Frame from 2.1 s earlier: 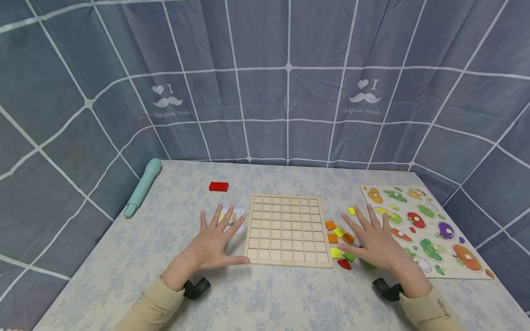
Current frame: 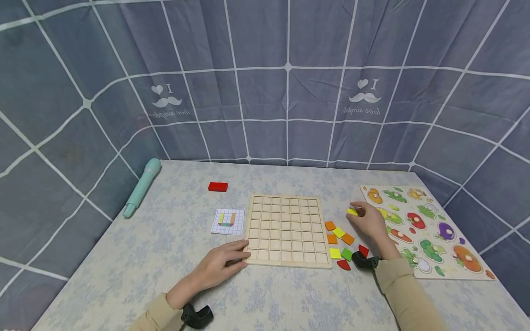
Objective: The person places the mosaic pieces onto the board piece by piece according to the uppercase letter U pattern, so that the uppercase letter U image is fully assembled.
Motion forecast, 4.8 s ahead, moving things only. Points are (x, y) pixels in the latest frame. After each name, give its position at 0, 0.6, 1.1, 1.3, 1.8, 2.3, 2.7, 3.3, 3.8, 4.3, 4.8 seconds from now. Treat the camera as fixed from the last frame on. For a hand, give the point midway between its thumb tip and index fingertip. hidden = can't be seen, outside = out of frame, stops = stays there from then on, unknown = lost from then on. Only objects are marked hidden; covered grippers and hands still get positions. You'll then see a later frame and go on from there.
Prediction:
yellow square tile: (352, 211) (350, 213) (323, 198) (297, 193) (267, 202) (266, 204) stops
right hand: (347, 210) (346, 212) (318, 198) (291, 193) (261, 201) (259, 205) (259, 206) (278, 187) (320, 193) (331, 216) (334, 226)

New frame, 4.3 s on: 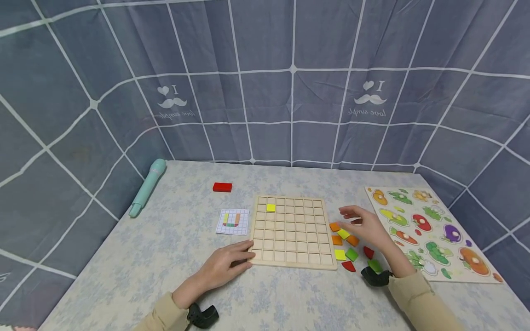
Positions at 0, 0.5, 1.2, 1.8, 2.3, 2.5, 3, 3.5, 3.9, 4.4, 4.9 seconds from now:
yellow square tile: (344, 234) (344, 234) (344, 233) (345, 232) (322, 212) (301, 206) (273, 208) (270, 213) stops
right hand: (336, 217) (339, 228) (338, 234) (338, 232) (317, 212) (297, 207) (268, 208) (264, 214) (265, 215) (274, 205) (311, 194)

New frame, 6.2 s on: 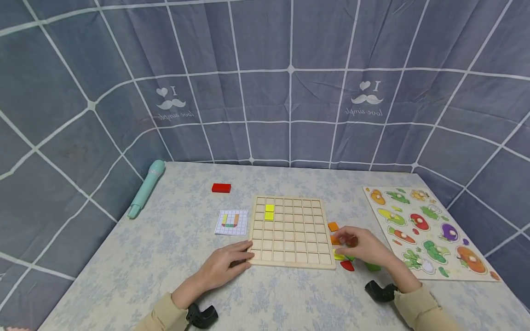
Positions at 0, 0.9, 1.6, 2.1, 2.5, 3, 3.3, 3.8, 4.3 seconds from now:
yellow square tile: (339, 257) (339, 253) (338, 251) (310, 225) (279, 217) (268, 221) stops
right hand: (331, 246) (333, 255) (334, 254) (304, 227) (272, 218) (262, 223) (262, 223) (265, 223) (278, 218)

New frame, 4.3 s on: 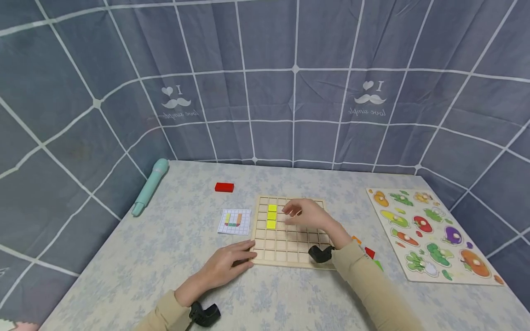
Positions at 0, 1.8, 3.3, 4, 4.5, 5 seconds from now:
red quarter-circle tile: hidden (349, 265) (345, 254) (290, 224) (270, 229) (271, 230)
right hand: (281, 218) (345, 260) (340, 256) (285, 226) (264, 231) (264, 233)

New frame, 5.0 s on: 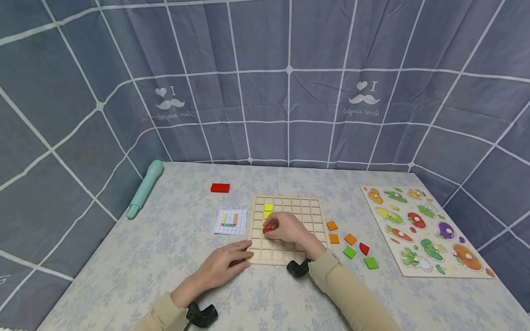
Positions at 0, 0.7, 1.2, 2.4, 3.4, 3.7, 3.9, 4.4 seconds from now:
green square tile: (349, 252) (349, 252) (349, 252) (349, 250) (350, 251) (349, 252) (345, 247) (306, 230)
right hand: (261, 233) (272, 225) (314, 220) (344, 250) (345, 254) (345, 254) (341, 249) (302, 232)

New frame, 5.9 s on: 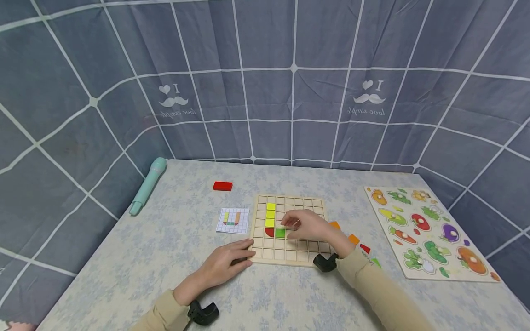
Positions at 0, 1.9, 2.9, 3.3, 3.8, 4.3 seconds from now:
green square tile: (376, 262) (372, 261) (372, 263) (362, 261) (319, 240) (295, 231)
right hand: (282, 232) (357, 260) (361, 266) (350, 262) (311, 241) (286, 233)

